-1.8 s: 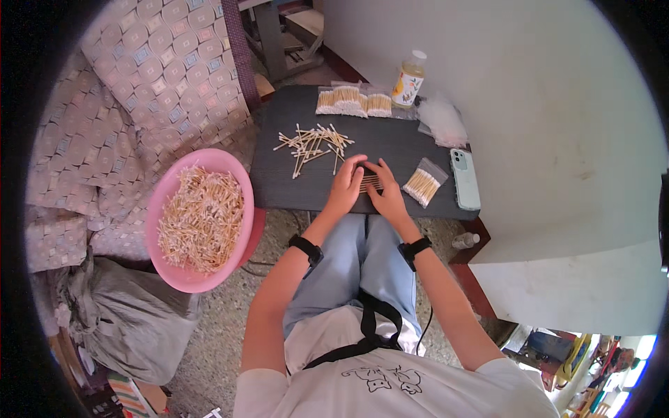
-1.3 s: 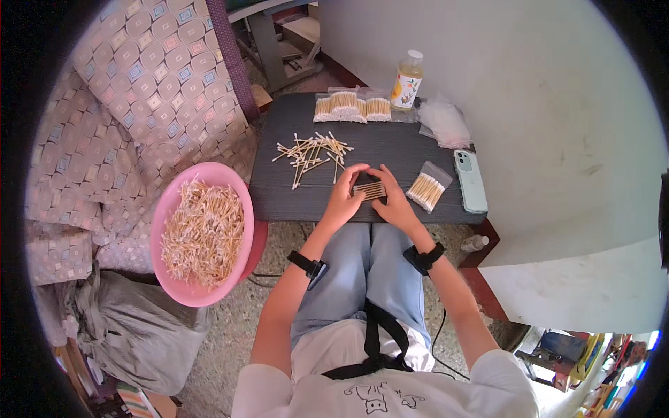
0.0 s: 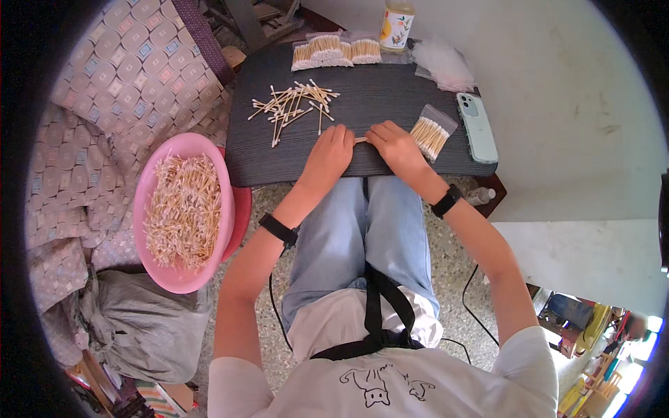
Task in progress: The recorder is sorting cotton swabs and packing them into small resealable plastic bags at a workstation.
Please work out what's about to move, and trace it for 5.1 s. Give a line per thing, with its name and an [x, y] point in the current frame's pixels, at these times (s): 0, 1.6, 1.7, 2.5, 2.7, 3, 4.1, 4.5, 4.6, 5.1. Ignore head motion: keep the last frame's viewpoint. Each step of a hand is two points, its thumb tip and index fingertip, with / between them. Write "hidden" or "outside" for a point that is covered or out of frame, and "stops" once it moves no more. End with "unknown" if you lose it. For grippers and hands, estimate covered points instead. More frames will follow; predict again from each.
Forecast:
small zip bag of cotton swabs: [432, 133] [432, 133] [432, 133] [432, 133] [432, 133] [432, 133] [383, 144] [379, 142] stops
bunch of cotton swabs: [361, 139] [378, 167] [378, 168] [397, 181] [396, 189] [405, 164] [425, 165] [419, 169] [417, 169] [408, 164]
left hand: [347, 145]/[348, 138] [366, 172]/[374, 165] [365, 172]/[374, 164] [387, 183]/[384, 178] [387, 194]/[373, 190] [390, 188]/[375, 182] [383, 165]/[388, 152] [396, 167]/[390, 163] [394, 166]/[389, 162] [394, 160]/[390, 153]
right hand: [376, 147]/[368, 135] [391, 170]/[383, 158] [392, 171]/[384, 159] [405, 189]/[407, 181] [406, 195]/[407, 188] [426, 170]/[425, 164] [436, 171]/[433, 174] [430, 177]/[427, 179] [428, 177]/[425, 179] [418, 172]/[415, 175]

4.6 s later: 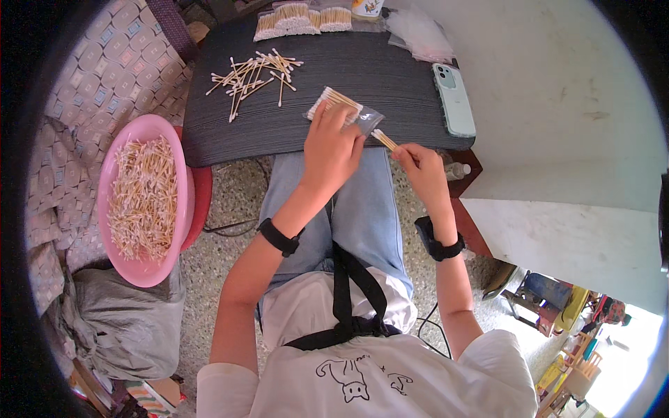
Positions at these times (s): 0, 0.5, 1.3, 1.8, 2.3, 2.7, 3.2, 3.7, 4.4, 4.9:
bunch of cotton swabs: [388, 142] [378, 136] [365, 125] [365, 125] hidden hidden hidden hidden hidden hidden
left hand: [362, 138]/[356, 134] [362, 132]/[357, 124] [361, 138]/[355, 133] [361, 138]/[357, 128] [363, 147]/[360, 134] [361, 145]/[361, 127] [360, 146]/[359, 135] [358, 143]/[355, 138] [364, 131]/[367, 108] [362, 124]/[365, 108]
right hand: [400, 151]/[396, 153] [389, 145]/[385, 148] [378, 133]/[372, 143] [376, 133]/[369, 141] [370, 128]/[368, 132] [376, 132]/[373, 134] [369, 133]/[370, 124] [368, 128]/[369, 121] [381, 134]/[383, 131] [381, 136]/[386, 135]

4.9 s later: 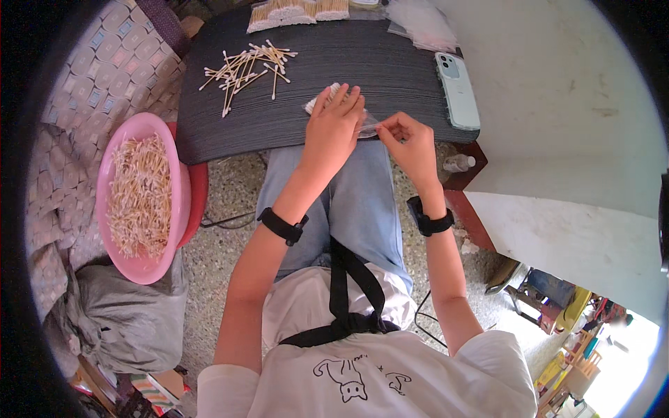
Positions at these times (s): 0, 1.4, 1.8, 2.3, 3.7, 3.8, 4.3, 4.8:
small zip bag of cotton swabs: [341, 110] [338, 95] [344, 108] [342, 110] [345, 117] [347, 115] [352, 137] [350, 121]
left hand: [360, 115]/[363, 98] [338, 100]/[339, 88] [337, 98]/[345, 95] [329, 92]/[342, 98] [334, 114]/[336, 100] [338, 114]/[337, 100] [336, 112]/[341, 125] [338, 111]/[339, 107]
right hand: [380, 128]/[385, 127] [357, 96]/[355, 86] [353, 96]/[348, 98] [357, 92]/[349, 93] [357, 113]/[357, 106] [359, 112]/[357, 107] [364, 107]/[361, 125] [368, 101]/[365, 111]

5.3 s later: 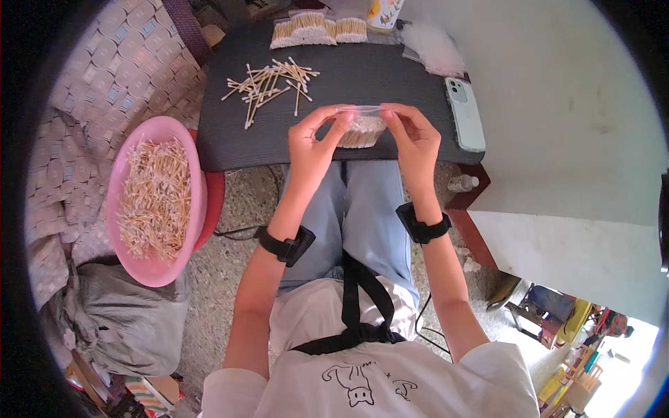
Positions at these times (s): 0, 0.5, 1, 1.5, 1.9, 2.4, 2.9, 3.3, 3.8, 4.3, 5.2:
small zip bag of cotton swabs: [362, 126] [362, 127] [362, 144] [362, 126] [359, 118] [379, 112] [382, 116] stops
small bunch of cotton swabs: [299, 71] [299, 71] [299, 71] [299, 71] [299, 71] [299, 71] [299, 71] [293, 69] [312, 58] [327, 81] [311, 121]
left hand: [348, 115]/[348, 108] [346, 115]/[348, 108] [339, 108]/[336, 105] [350, 117]/[352, 115] [350, 123]/[342, 96] [341, 121]/[344, 100] [273, 110]/[274, 91] [279, 108]/[280, 94] [287, 108]/[288, 98] [293, 110]/[287, 96] [288, 100]/[301, 85]
right hand: [386, 114]/[384, 108] [387, 117]/[386, 112] [364, 125]/[356, 127] [376, 111]/[361, 119] [368, 115]/[365, 102] [402, 110]/[400, 111] [304, 113]/[324, 94] [306, 83]/[310, 72] [327, 63]/[330, 67] [338, 87]/[342, 92] [327, 127]/[329, 126]

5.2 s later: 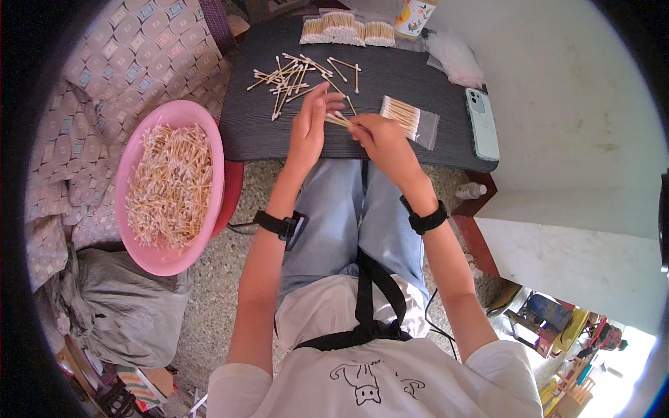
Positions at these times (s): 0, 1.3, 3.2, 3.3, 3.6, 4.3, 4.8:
small bunch of cotton swabs: [341, 120] [374, 147] [453, 138] [452, 139] [431, 148] [426, 143] [420, 136]
left hand: [318, 97]/[330, 84] [361, 140]/[364, 143] [417, 155]/[416, 138] [419, 154]/[416, 135] [417, 147]/[411, 135] [414, 146]/[410, 141] [412, 148]/[409, 143]
right hand: [354, 127]/[355, 127] [376, 143]/[372, 142] [453, 152]/[452, 146] [454, 149]/[453, 144] [437, 155]/[437, 151] [431, 152]/[430, 147] [428, 144]/[426, 139]

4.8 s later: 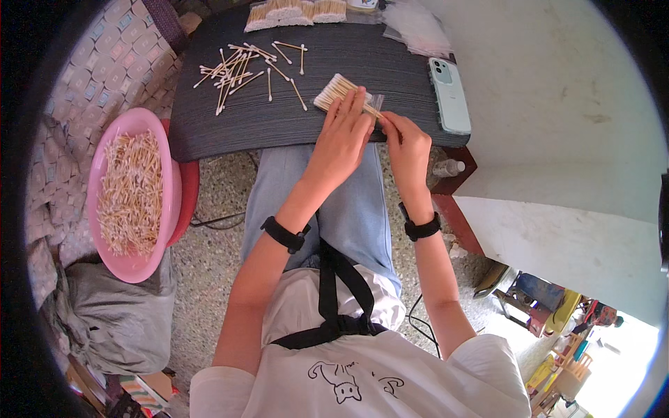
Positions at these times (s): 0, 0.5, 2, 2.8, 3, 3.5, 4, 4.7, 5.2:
small zip bag of cotton swabs: [348, 98] [346, 98] [345, 100] [345, 100] [353, 108] [373, 137] [368, 137] [362, 104] [355, 109]
left hand: [369, 126]/[365, 121] [366, 122]/[366, 112] [364, 132]/[365, 121] [360, 128]/[359, 122] [348, 121]/[343, 111] [358, 133]/[355, 113] [370, 144]/[368, 132] [359, 97]/[360, 93] [366, 116]/[358, 103]
right hand: [386, 121]/[385, 115] [384, 122]/[384, 112] [372, 119]/[370, 118] [367, 114]/[365, 97] [379, 113]/[374, 103] [403, 102]/[386, 94] [372, 122]/[369, 113] [368, 99]/[365, 92] [374, 97]/[362, 96]

